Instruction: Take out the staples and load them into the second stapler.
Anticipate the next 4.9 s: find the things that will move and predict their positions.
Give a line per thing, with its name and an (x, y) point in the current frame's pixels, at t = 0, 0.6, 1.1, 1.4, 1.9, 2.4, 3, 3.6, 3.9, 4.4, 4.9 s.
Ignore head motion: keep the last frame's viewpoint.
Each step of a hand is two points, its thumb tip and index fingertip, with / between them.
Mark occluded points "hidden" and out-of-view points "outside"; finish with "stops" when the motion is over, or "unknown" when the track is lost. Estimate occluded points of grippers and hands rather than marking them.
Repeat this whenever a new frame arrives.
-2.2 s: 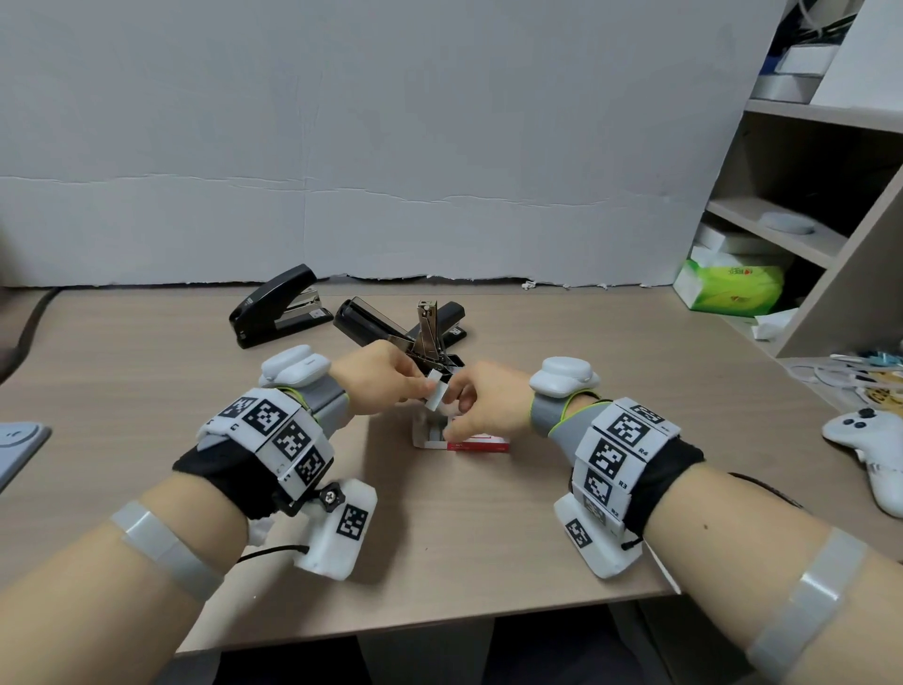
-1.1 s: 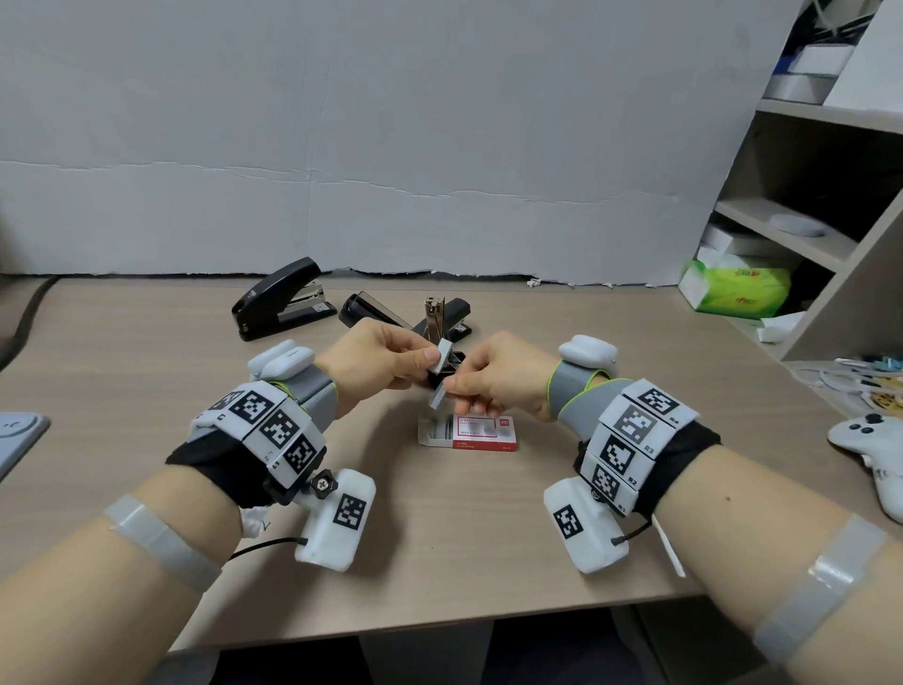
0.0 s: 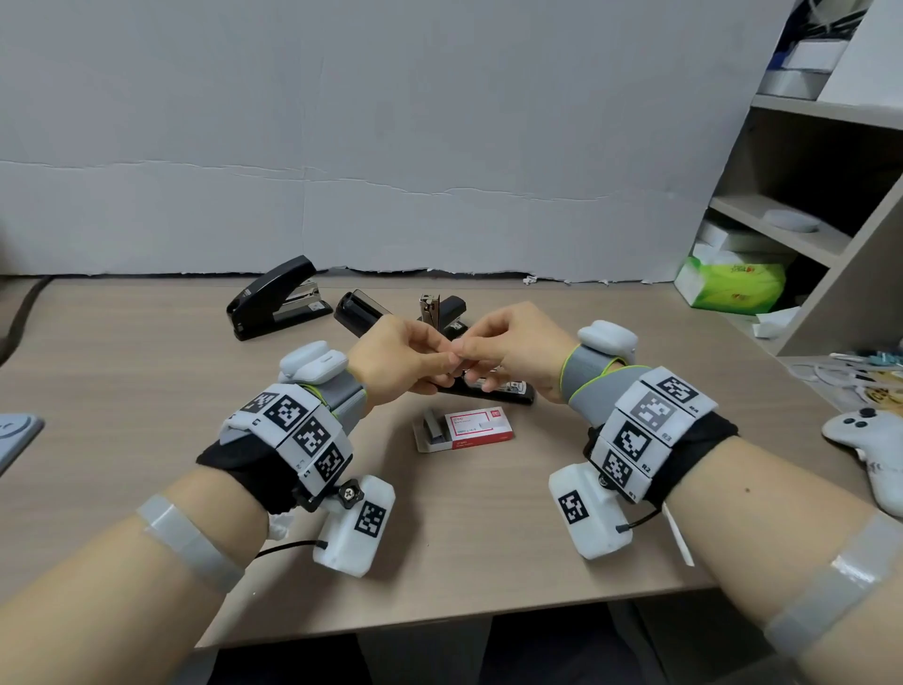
large gray and black stapler: (460, 381) (460, 381) (460, 381) (460, 381) (460, 381) (460, 381) (460, 381) (460, 381) (460, 381) (489, 388) (494, 390)
silver staple strip: hidden (469, 363) (471, 350) (469, 344) (455, 349) (451, 359) hidden hidden hidden hidden hidden
left hand: (458, 357)/(455, 361) (466, 356)/(466, 359) (465, 365)/(475, 354) (462, 345)/(467, 349) (459, 324)/(464, 355) (456, 345)/(461, 373) (531, 332)/(514, 341) (513, 361)/(503, 365) (512, 363)/(504, 370) (511, 363)/(503, 367) (518, 374)/(512, 376)
right hand: (452, 347)/(458, 357) (478, 351)/(481, 342) (478, 338)/(480, 342) (472, 333)/(477, 342) (458, 349)/(462, 355) (468, 357)/(470, 357) (535, 365)/(535, 364) (533, 363)/(535, 365) (535, 369)/(537, 370) (524, 363)/(523, 365) (523, 364)/(521, 366)

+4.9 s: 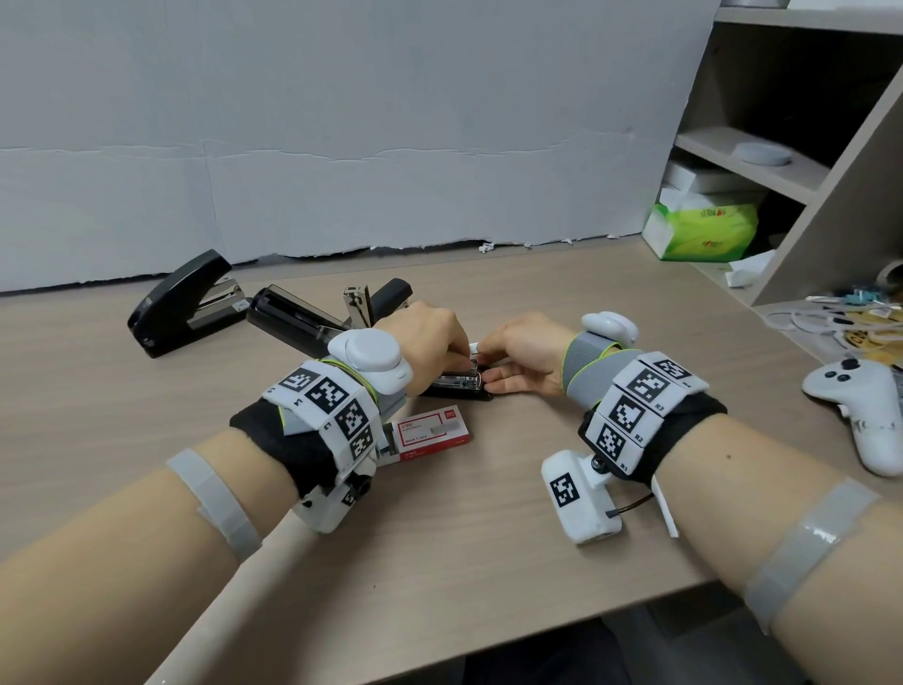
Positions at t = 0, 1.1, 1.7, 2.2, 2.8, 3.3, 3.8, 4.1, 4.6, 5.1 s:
left hand: (472, 365)/(466, 366) (423, 356)/(468, 360) (469, 328)/(477, 307) (446, 361)/(455, 351) (423, 359)/(441, 352) (422, 356)/(437, 354) (423, 356)/(432, 357) (415, 360)/(433, 358) (427, 373)/(444, 353) (396, 356)/(428, 352)
right hand: (478, 350)/(476, 354) (479, 352)/(476, 355) (454, 321)/(452, 322) (479, 373)/(480, 360) (469, 389)/(473, 371) stops

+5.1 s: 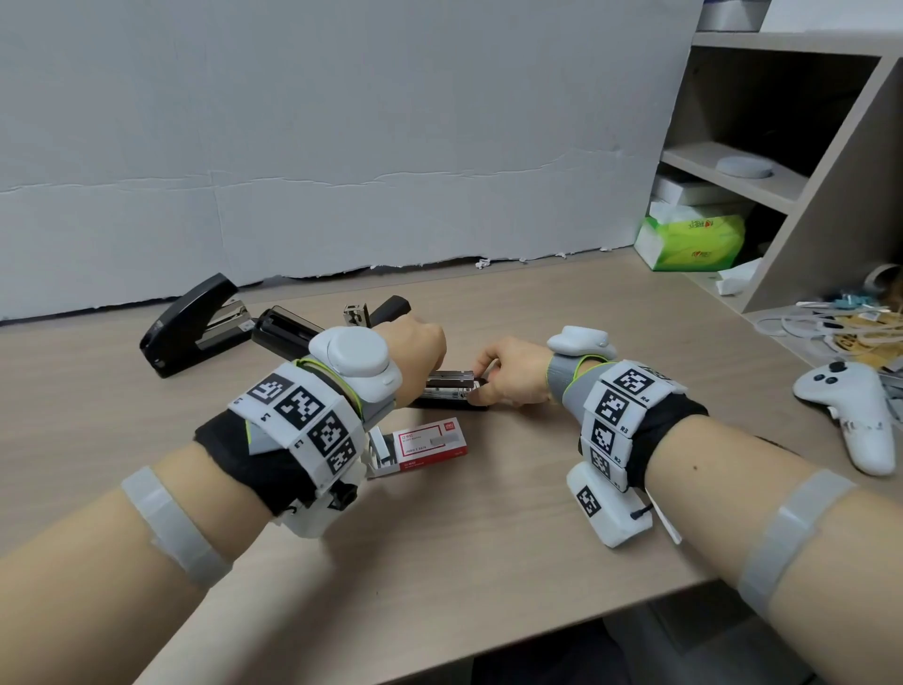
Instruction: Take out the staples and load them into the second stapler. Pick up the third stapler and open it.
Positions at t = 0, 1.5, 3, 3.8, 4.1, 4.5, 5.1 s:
large gray and black stapler: (440, 390) (388, 375) (441, 378) (430, 368) (497, 314) (461, 301) (444, 299)
small black stapler: (391, 309) (391, 309) (391, 309) (372, 339) (377, 333) (390, 322) (420, 310)
left hand: (395, 369)/(427, 366) (301, 304)/(310, 303) (462, 363)/(475, 337) (399, 305)/(392, 294) (386, 332)/(370, 326) (417, 314)/(376, 323) (417, 308)/(417, 310)
right hand: (467, 400)/(472, 384) (468, 400)/(474, 381) (466, 404)/(473, 382) (447, 380)/(454, 363) (498, 306)/(510, 299) (446, 273)/(466, 280) (431, 269)/(445, 301)

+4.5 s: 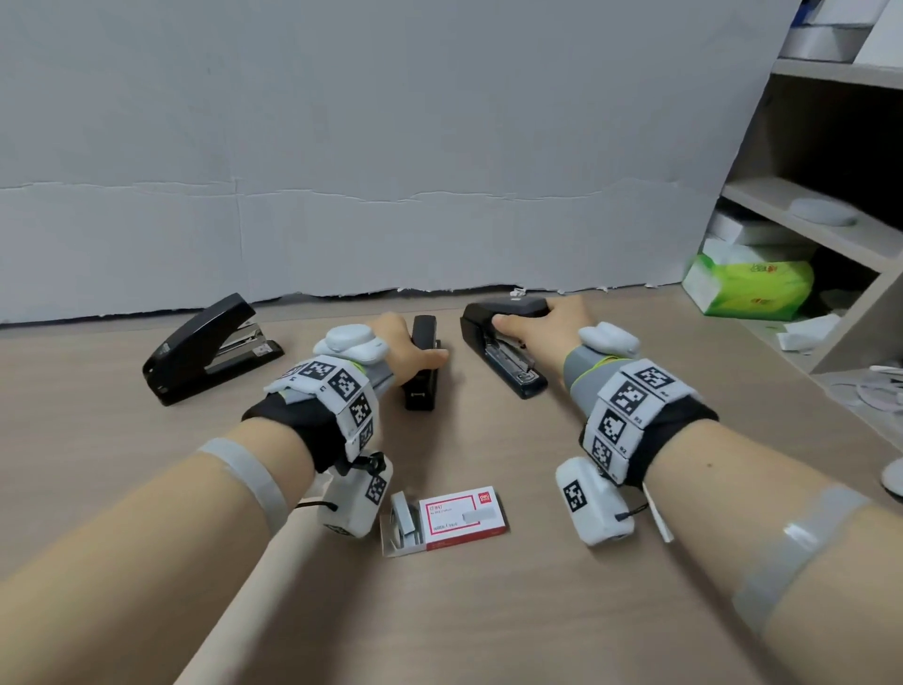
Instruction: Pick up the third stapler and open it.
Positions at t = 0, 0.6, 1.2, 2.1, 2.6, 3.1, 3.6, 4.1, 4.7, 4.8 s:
large gray and black stapler: (501, 343) (481, 338) (477, 324) stops
small black stapler: (422, 364) (455, 351) (448, 345) stops
large black stapler: (209, 350) (209, 350) (218, 347) (424, 416) (466, 428) (464, 428) (462, 429) (465, 431) stops
left hand: (450, 353)/(404, 361) (450, 346)/(449, 346) (233, 314)/(202, 277) (443, 416)/(443, 388) (467, 380)/(456, 384) (400, 418)/(418, 426) (398, 426)/(415, 428) (399, 425)/(414, 424) (406, 408)/(442, 393) (458, 413)/(494, 378)
right hand: (489, 314)/(507, 319) (470, 306)/(480, 339) (451, 375)/(449, 385) (458, 447)/(474, 425) (507, 469)/(509, 437) (517, 473)/(510, 449) (524, 476)/(511, 439) (546, 476)/(530, 431) (536, 455)/(537, 432) (533, 457)/(532, 440)

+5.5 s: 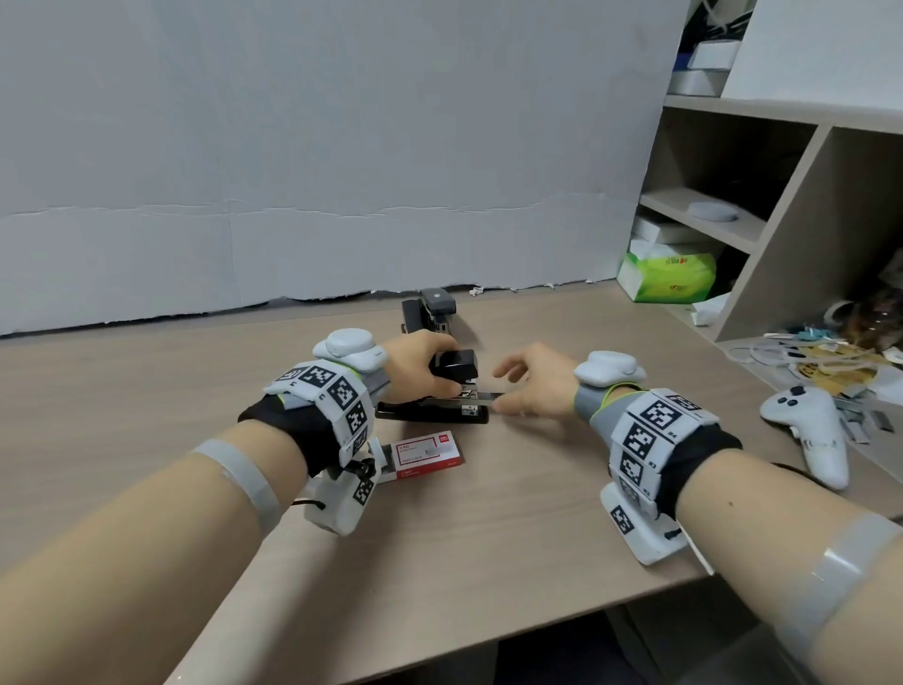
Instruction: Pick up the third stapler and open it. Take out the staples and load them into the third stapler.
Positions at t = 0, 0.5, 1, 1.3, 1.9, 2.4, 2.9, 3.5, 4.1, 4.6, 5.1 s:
large black stapler: (439, 387) (433, 389) (418, 396) (386, 437) stops
left hand: (459, 388)/(460, 366) (457, 381)/(462, 368) (422, 360)/(421, 344) (383, 410)/(361, 417) (371, 430)/(376, 429) (422, 396)/(415, 384) (379, 442)/(377, 440) (376, 461)/(390, 448) (375, 458)/(382, 456) (376, 465)/(385, 458) (372, 456)/(375, 455)
right hand: (493, 405)/(495, 379) (471, 416)/(482, 408) (506, 402)/(507, 366) (440, 447)/(445, 425) (414, 473)/(421, 442) (408, 373)/(414, 407) (412, 411)/(425, 435) (409, 420)/(422, 441) stops

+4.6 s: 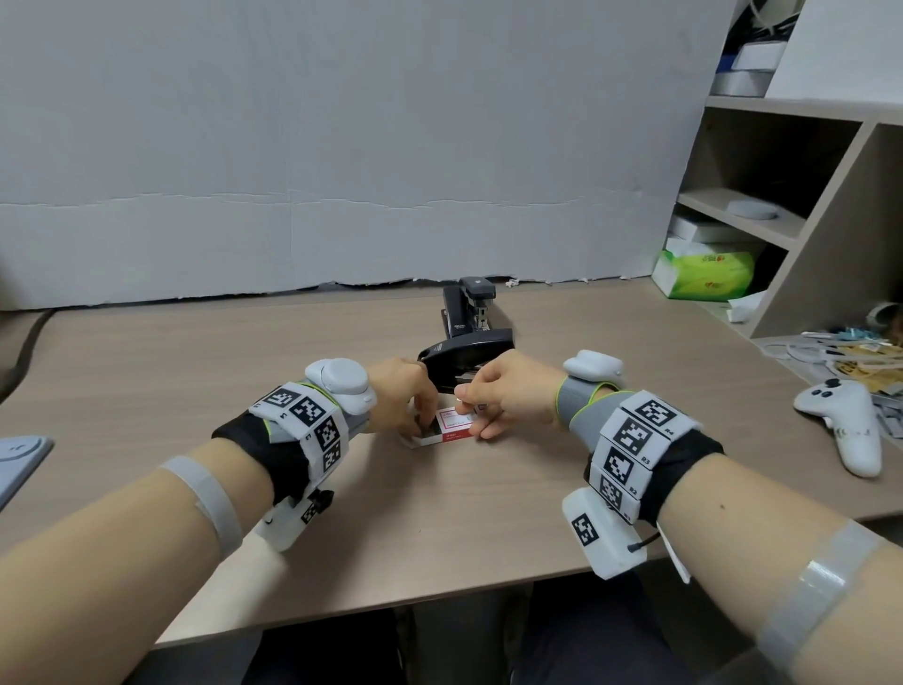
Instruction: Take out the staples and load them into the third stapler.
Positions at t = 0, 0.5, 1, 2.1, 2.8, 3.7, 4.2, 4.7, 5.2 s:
large black stapler: (461, 357) (461, 357) (461, 357) (484, 338) (477, 338) (471, 337) stops
silver staple strip: hidden hidden (504, 362) (516, 369) (516, 369) (521, 370) stops
left hand: (421, 428)/(428, 423) (419, 418)/(422, 416) (444, 328)/(462, 314) (499, 353)/(494, 329) stops
right hand: (455, 391)/(468, 408) (456, 391)/(469, 408) (509, 361)/(522, 377) (522, 374)/(519, 375) (523, 372)/(516, 374) (529, 371)/(523, 366) (528, 373)/(521, 370) (530, 376)/(522, 375) (543, 378)/(521, 370)

